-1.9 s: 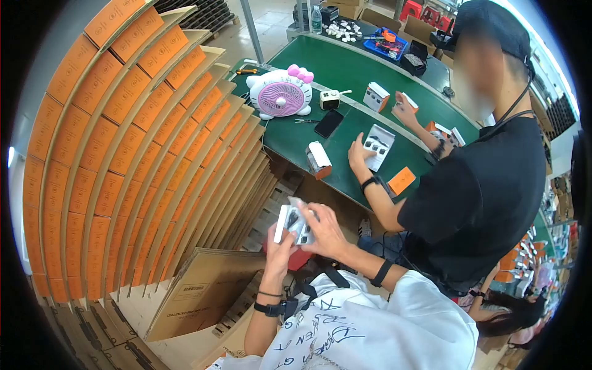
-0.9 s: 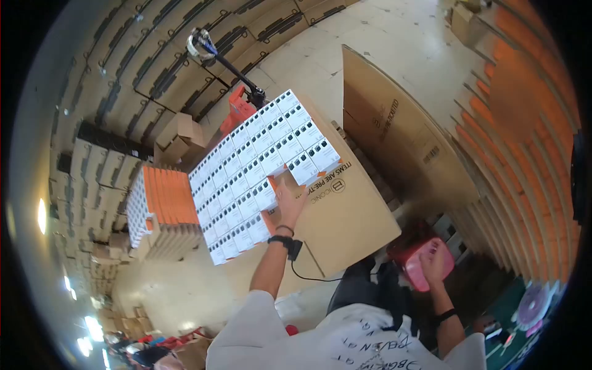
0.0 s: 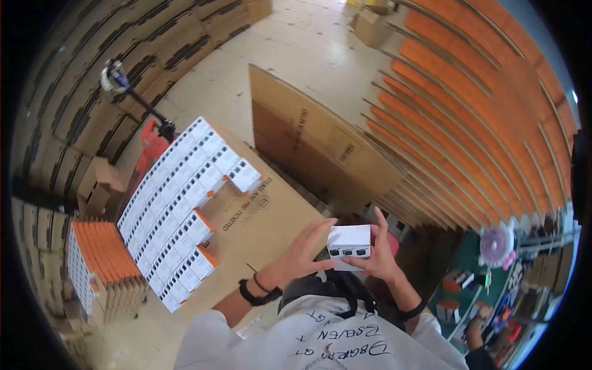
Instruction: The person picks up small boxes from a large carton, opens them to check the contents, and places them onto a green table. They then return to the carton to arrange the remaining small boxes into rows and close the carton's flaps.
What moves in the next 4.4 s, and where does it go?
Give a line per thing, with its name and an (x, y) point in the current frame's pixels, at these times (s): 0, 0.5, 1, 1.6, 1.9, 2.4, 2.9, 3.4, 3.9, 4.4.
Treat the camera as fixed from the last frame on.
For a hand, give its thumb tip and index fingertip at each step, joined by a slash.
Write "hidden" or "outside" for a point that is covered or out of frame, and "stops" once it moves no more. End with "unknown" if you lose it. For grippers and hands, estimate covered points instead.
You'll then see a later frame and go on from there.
small white and orange box: (349, 246) (405, 296) (428, 295) (445, 314) hidden hidden hidden hidden hidden hidden
small white and orange box: (244, 175) (244, 175) (244, 175) (244, 175) (247, 175) (370, 230) (397, 291) (423, 293) (437, 291) (456, 303)
left hand: (336, 265)/(331, 224) (425, 259)/(420, 262) (433, 276)/(436, 265) (297, 201)/(289, 193) (251, 167)/(221, 178) (366, 256)/(348, 199) (403, 289)/(412, 272) (432, 265)/(425, 247) (421, 256)/(416, 255) (222, 211)/(202, 210)
right hand: (345, 259)/(377, 210) (401, 316)/(422, 284) (429, 305)/(447, 307) (438, 317)/(433, 335) (431, 286)/(437, 289) (362, 247)/(397, 205) (397, 304)/(425, 260) (417, 306)/(438, 286) (434, 292)/(442, 302) (450, 295)/(451, 306)

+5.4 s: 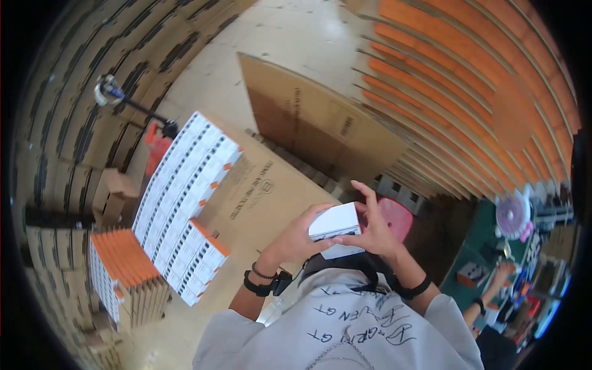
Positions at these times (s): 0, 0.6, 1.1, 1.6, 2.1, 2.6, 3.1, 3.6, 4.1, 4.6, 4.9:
small white and orange box: (336, 228) (394, 271) (426, 265) (470, 293) hidden hidden hidden hidden hidden hidden hidden
small white and orange box: hidden hidden hidden hidden (170, 278) (178, 276) (237, 248) (223, 221) (240, 208) (468, 273) hidden
small white and orange box: hidden hidden hidden hidden (177, 266) (187, 263) (255, 230) (241, 212) (250, 192) (475, 279) hidden
small white and orange box: hidden hidden hidden hidden (186, 252) (197, 248) (272, 210) (260, 196) (302, 157) (461, 313) hidden
small white and orange box: hidden hidden hidden hidden (198, 236) (212, 230) (291, 189) (277, 177) (315, 159) (476, 310) hidden
small white and orange box: hidden hidden hidden hidden hidden (202, 294) (269, 270) stops
small white and orange box: hidden hidden hidden hidden (193, 284) (203, 281) (278, 251) (291, 243) stops
small white and orange box: hidden hidden hidden hidden (205, 270) (218, 267) (300, 231) stops
small white and orange box: hidden hidden hidden hidden (218, 255) (232, 250) (318, 210) stops
left hand: (332, 240)/(324, 202) (429, 228)/(422, 225) (455, 240)/(460, 228) (347, 199)/(342, 187) (174, 281)/(165, 289) (184, 277)/(177, 283) (257, 249)/(230, 250) (246, 236)/(223, 207) (259, 220)/(236, 190) (458, 289)/(472, 261) (453, 297)/(459, 277)
right hand: (336, 242)/(354, 186) (422, 291)/(443, 259) (446, 283)/(460, 270) (468, 278)/(470, 279) (301, 210)/(297, 198) (215, 242)/(211, 224) (293, 207)/(285, 179) (283, 199)/(256, 172) (318, 185)/(329, 149) (467, 302)/(463, 319) (457, 321)/(452, 330)

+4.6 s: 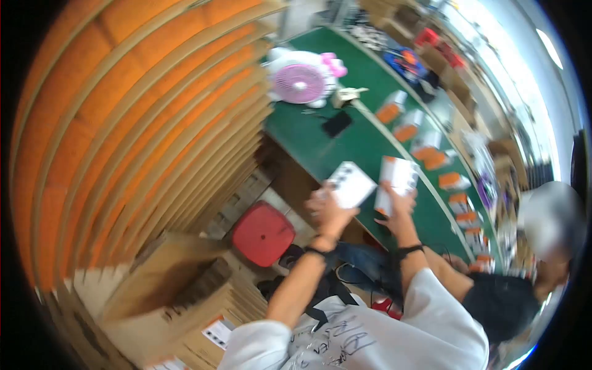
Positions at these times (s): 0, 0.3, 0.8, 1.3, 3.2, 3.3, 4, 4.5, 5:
small white and orange box: outside outside (260, 358) (264, 364) hidden hidden hidden hidden hidden
small white and orange box: (238, 350) (238, 350) (220, 334) (243, 337) hidden hidden hidden hidden hidden
small white and orange box: outside outside outside outside outside outside outside outside (186, 366)
small white and orange box: outside outside outside outside outside outside outside outside (210, 359)
small white and orange box: outside outside outside outside outside outside (157, 362) (170, 347) (193, 340)
small white and orange box: outside outside outside outside outside outside (205, 369) outside (226, 369)
small white and orange box: outside outside outside outside outside outside (185, 369) outside outside
small white and orange box: outside outside outside outside outside outside (167, 358) (180, 343) (207, 332)
left hand: (354, 213)/(325, 184) (368, 200)/(346, 186) (261, 362)/outside (273, 362)/outside outside outside outside outside outside
right hand: (382, 192)/(404, 190) (405, 184)/(414, 187) (236, 339)/(205, 349) (239, 339)/(220, 350) (232, 273)/(234, 264) (176, 338)/(172, 333) outside outside outside

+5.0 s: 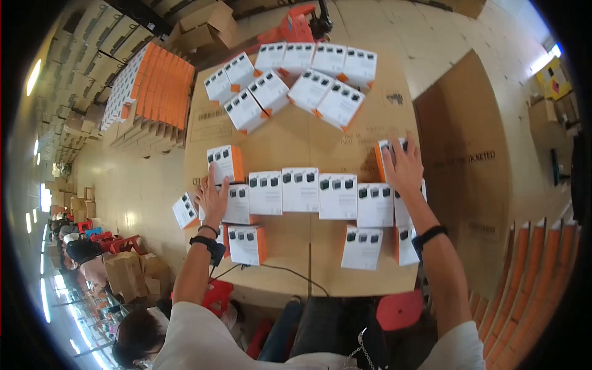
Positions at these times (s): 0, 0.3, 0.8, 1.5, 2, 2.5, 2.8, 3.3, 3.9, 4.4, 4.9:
small white and orange box: (362, 248) (363, 254) (408, 317) outside outside outside stops
small white and orange box: (408, 246) (411, 243) (411, 243) (411, 243) (411, 243) (411, 243) (413, 248) (400, 283) outside outside outside
left hand: (227, 179)/(211, 165) (266, 203)/(246, 176) (399, 334)/(406, 293) outside outside (418, 264)/(415, 236) (412, 280)/(424, 252) (394, 285)/(397, 273) outside/(451, 364) outside/(462, 368) outside
right hand: (388, 151)/(392, 134) (406, 176)/(425, 157) (401, 335)/(429, 313) outside outside outside (440, 341)/(454, 342) (390, 305)/(424, 282) outside outside outside

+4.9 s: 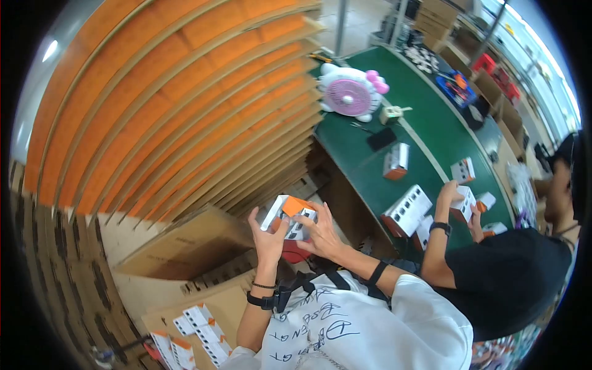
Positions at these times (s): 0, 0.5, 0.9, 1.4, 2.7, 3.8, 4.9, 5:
small white and orange box: (209, 333) (209, 333) (209, 333) (211, 332) (296, 294) (288, 278) (386, 186) (386, 186)
small white and orange box: (291, 218) (387, 181) hidden hidden (369, 176) stops
left hand: (285, 220)/(261, 208) (372, 188)/(366, 178) (236, 284)/(227, 285) (214, 334)/(189, 337) (281, 304)/(281, 277) (272, 271)/(262, 255) (192, 301)/(187, 322) (197, 299)/(186, 318)
right hand: (300, 241)/(297, 215) (376, 189)/(406, 182) (277, 255)/(275, 238) (198, 335)/(185, 318) (302, 306)/(287, 262) (299, 292)/(292, 260) (245, 253)/(241, 242) (222, 279)/(218, 261)

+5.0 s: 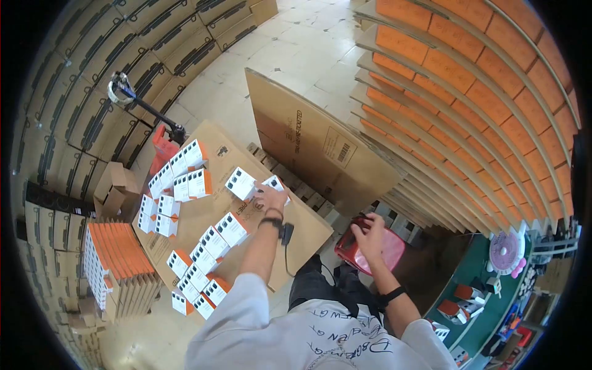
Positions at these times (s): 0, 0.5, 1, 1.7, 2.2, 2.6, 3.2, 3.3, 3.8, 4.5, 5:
small white and orange box: (241, 183) (241, 183) (241, 183) (241, 183) (241, 183) (264, 187) (397, 309) (400, 311) (409, 304) (470, 311) hidden
small white and orange box: (275, 191) (378, 280) (384, 289) (460, 290) (462, 296) (462, 296) (462, 296) (462, 296) hidden hidden hidden
left hand: (289, 192)/(255, 185) (380, 292)/(391, 265) (400, 256)/(395, 248) (420, 269)/(426, 254) (256, 209)/(231, 200) (271, 204)/(254, 176) (400, 305)/(414, 292) (411, 293)/(418, 286) (418, 284)/(418, 270) (305, 217)/(295, 204) (245, 239)/(225, 212)
right hand: (356, 228)/(371, 216) (390, 297)/(417, 251) (407, 316)/(415, 290) (459, 296)/(463, 305) (418, 266)/(431, 257) (333, 238)/(352, 214) (398, 323)/(421, 287) (400, 324)/(428, 290) (407, 319)/(434, 306) (457, 296)/(458, 303) (342, 240)/(350, 226)

